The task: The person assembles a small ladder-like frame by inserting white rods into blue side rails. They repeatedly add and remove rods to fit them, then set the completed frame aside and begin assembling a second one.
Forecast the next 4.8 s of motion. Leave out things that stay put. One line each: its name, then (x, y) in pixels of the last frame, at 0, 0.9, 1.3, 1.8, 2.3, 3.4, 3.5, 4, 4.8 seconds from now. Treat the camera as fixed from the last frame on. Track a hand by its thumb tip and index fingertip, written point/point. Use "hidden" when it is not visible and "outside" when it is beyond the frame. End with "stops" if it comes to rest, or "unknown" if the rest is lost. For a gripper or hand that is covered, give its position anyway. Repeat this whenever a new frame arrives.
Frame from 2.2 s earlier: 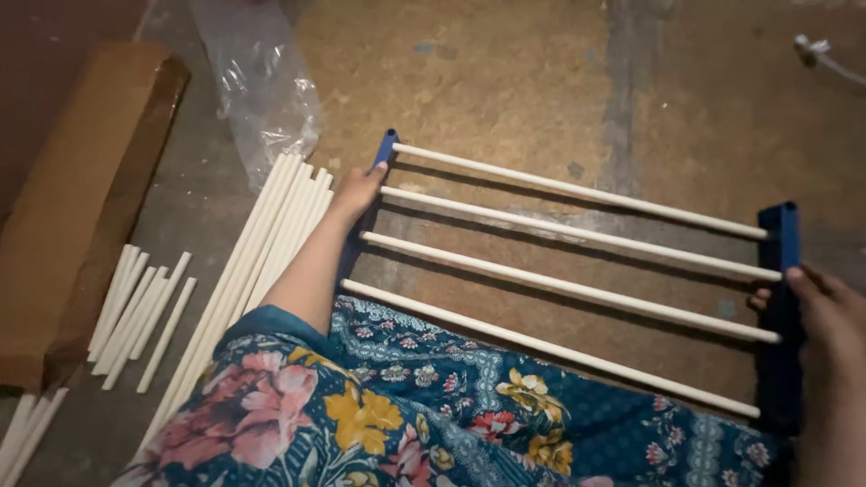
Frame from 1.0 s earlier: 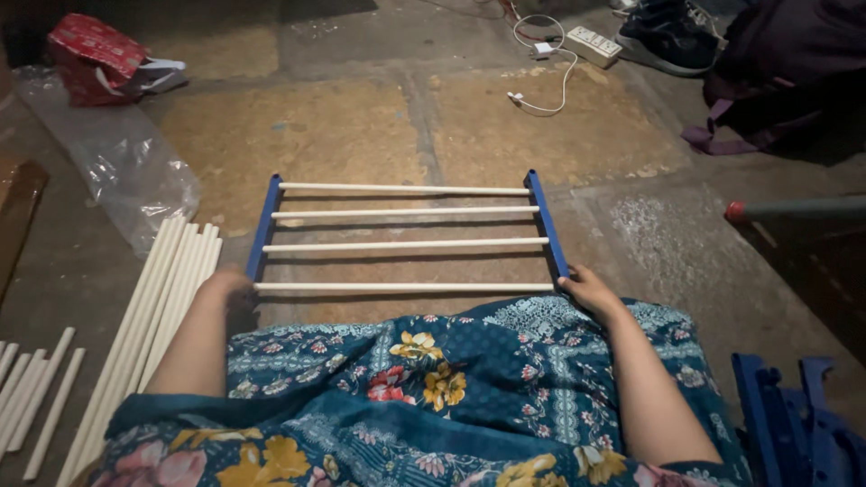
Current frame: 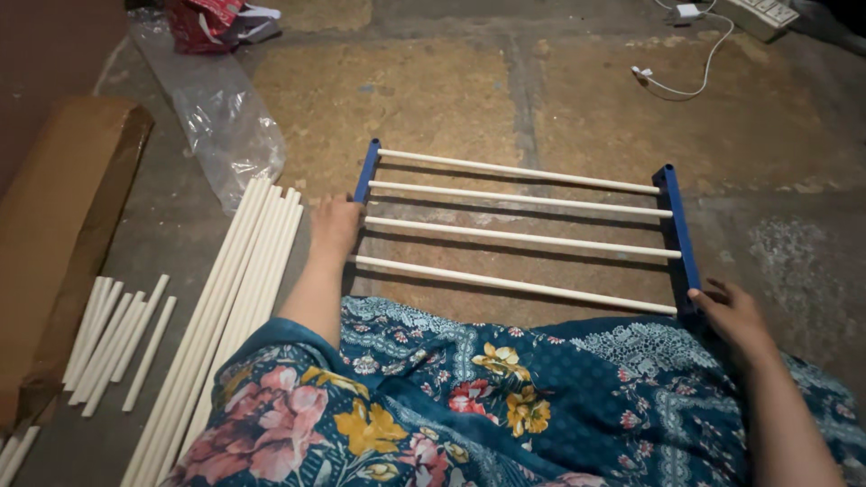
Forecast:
rack frame of white rods and blue rails: (517, 223) (515, 226) (518, 223) (518, 222) (494, 227) stops
left hand: (355, 217)/(360, 213) (362, 218)/(349, 226) (368, 219)/(355, 230) (379, 211)/(339, 184) (518, 292)/(533, 264) (625, 298)/(606, 295) stops
right hand: (693, 293)/(709, 282) (687, 295)/(700, 286) (688, 294)/(701, 286) (696, 289)/(698, 284) (687, 291)/(676, 289) (664, 295)/(664, 293) stops

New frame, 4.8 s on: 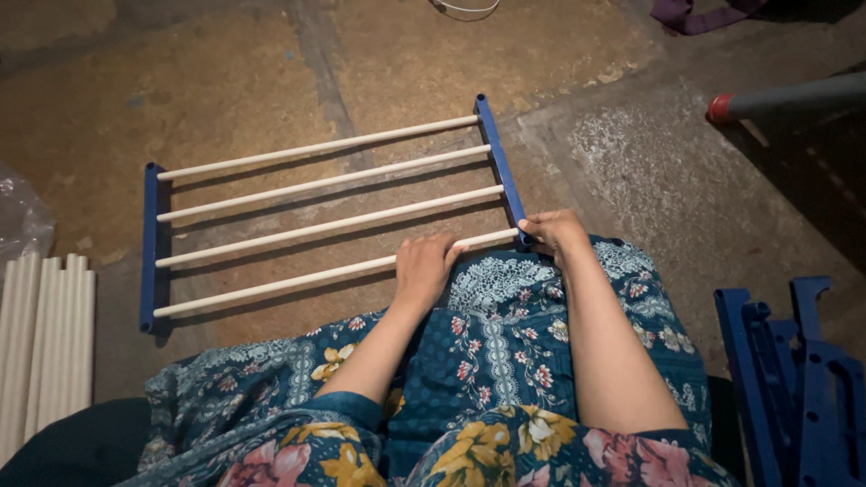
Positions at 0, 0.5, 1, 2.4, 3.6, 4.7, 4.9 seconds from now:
rack frame of white rods and blue rails: (334, 208) (329, 206) (330, 208) (366, 209) (365, 219) (347, 202) (350, 208)
left hand: (466, 247)/(453, 246) (463, 248)/(450, 249) (462, 248)/(450, 250) (187, 254)/(188, 255) (178, 237)/(191, 243) (179, 210)/(192, 210) (179, 212)/(191, 212)
right hand: (520, 224)/(520, 222) (517, 226)/(517, 224) (517, 228)/(519, 229) (501, 211)/(500, 195) (338, 199)/(326, 177) (302, 193)/(283, 187) (304, 193)/(278, 186)

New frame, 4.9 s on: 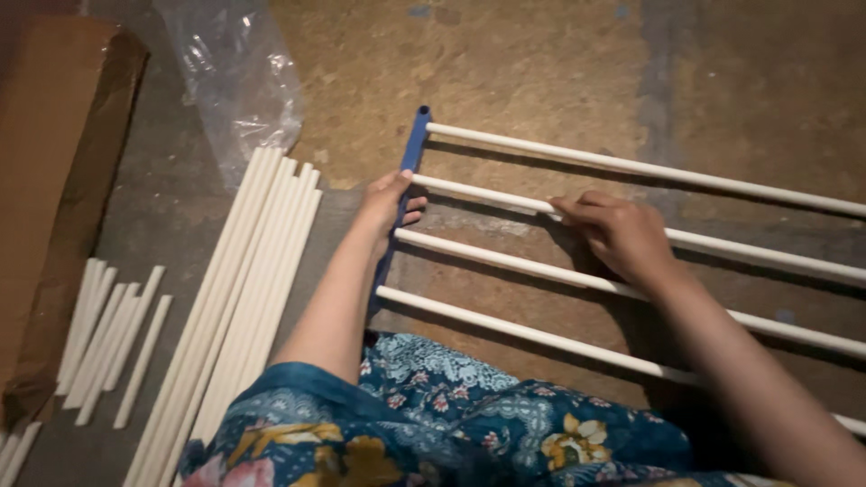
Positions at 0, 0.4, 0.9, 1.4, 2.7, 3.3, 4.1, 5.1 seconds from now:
rack frame of white rods and blue rails: (622, 265) (569, 258) (614, 266) (628, 278) (641, 250) (661, 252) (632, 251) (593, 275)
left hand: (407, 175)/(414, 175) (374, 177)/(383, 182) (397, 189)/(405, 188) (391, 193)/(396, 198) (839, 189)/(830, 178) (862, 196)/(846, 189) (844, 195)/(842, 191) (365, 222)/(373, 206)
right hand: (577, 226)/(549, 204) (748, 198)/(766, 164) outside outside outside outside outside (818, 348)/(818, 332)

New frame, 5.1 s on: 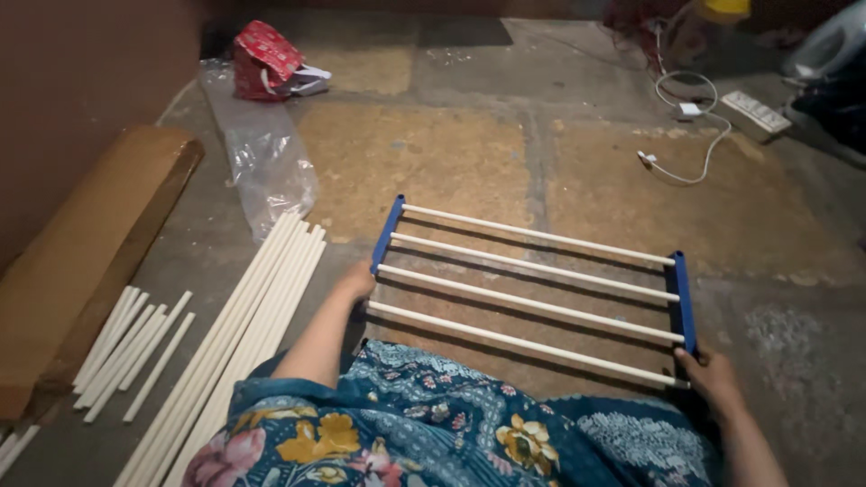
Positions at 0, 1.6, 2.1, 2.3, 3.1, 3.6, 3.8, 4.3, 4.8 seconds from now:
rack frame of white rods and blue rails: (530, 287) (514, 279) stops
bunch of short white rods: (141, 358) (172, 342) (181, 340) (184, 339) (197, 231) (526, 306) (535, 318) (520, 330) (490, 277)
short white rod: hidden hidden hidden hidden hidden hidden (574, 327) (610, 337) (778, 367)
left hand: (370, 274)/(376, 266) (183, 362)/(148, 332) (182, 355)/(160, 339) (185, 353)/(160, 339) (190, 264)/(177, 246) (513, 327)/(529, 312) (513, 338)/(528, 326) (505, 346)/(524, 323) (501, 296)/(504, 300)

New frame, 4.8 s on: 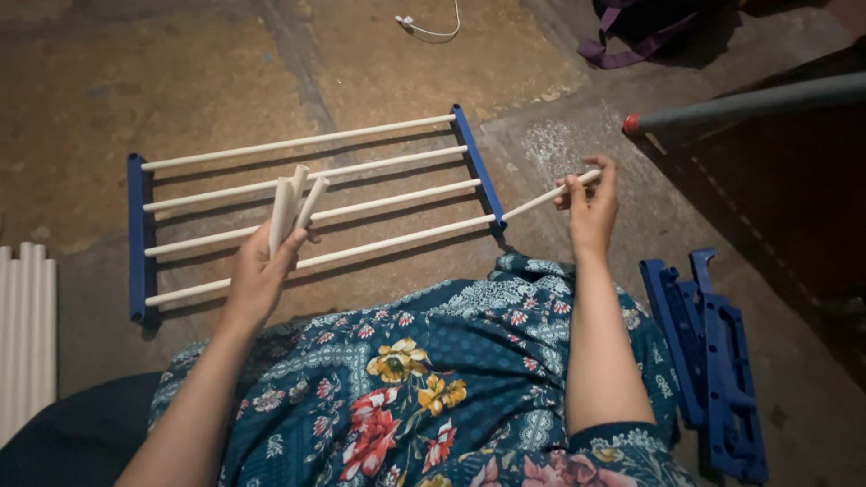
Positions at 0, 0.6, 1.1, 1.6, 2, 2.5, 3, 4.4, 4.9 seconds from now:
bunch of short white rods: (291, 216) (283, 219) (282, 225) (291, 224) (338, 229) (304, 215) (271, 220) (251, 190) hidden
short white rod: (549, 196) (529, 201) (523, 208) (518, 209) (537, 198) stops
short white rod: hidden hidden hidden hidden (355, 225) (389, 180) (491, 80) (460, 76) (460, 76)
left hand: (302, 233)/(311, 235) (296, 233)/(305, 232) (293, 233)/(304, 230) (303, 239)/(314, 233) (344, 246)/(357, 238) (315, 223)/(328, 223) (272, 200)/(291, 222) (256, 178)/(284, 194) (59, 207)/(118, 210)
right hand: (569, 176)/(584, 161) (540, 188)/(543, 170) (535, 194)/(532, 176) (513, 194)/(527, 162) (377, 219)/(367, 190) (422, 131)/(421, 141) (507, 53)/(507, 67) (267, 153)/(257, 152) (97, 160)/(104, 164)

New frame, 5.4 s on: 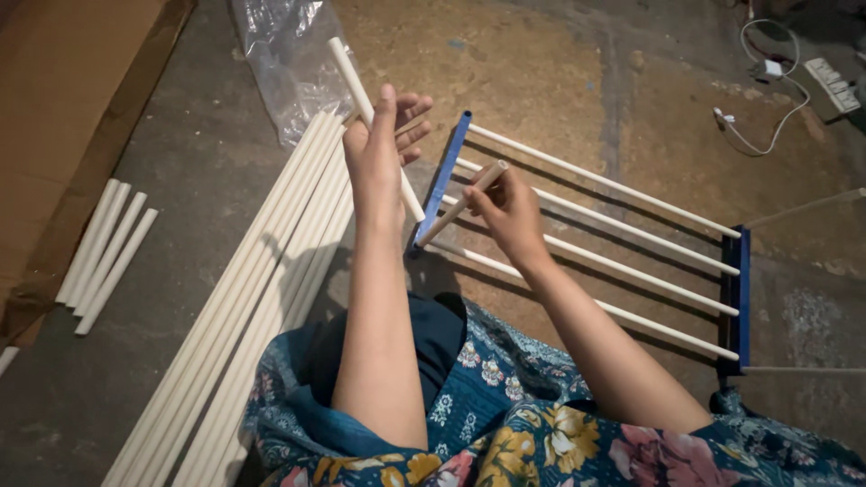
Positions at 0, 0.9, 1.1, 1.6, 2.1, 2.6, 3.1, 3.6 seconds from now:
short white rod: (461, 204) (434, 245) (444, 225) stops
short white rod: (376, 130) (435, 120) (434, 125) (471, 110) (467, 55) (492, 71) (524, 84) (498, 84)
left hand: (386, 88)/(414, 100) (452, 95)/(485, 111) (458, 94)/(484, 112) (488, 115)/(482, 100) (484, 110)/(457, 62) (421, 82)/(426, 80) (362, 116)/(374, 109) (366, 115)/(377, 107)
right hand: (467, 188)/(477, 181) (439, 229)/(439, 220) (440, 235)/(449, 208) (457, 143)/(475, 101) (456, 67)/(467, 75) (501, 51)/(504, 63) (531, 73)/(530, 83) (498, 86)/(502, 83)

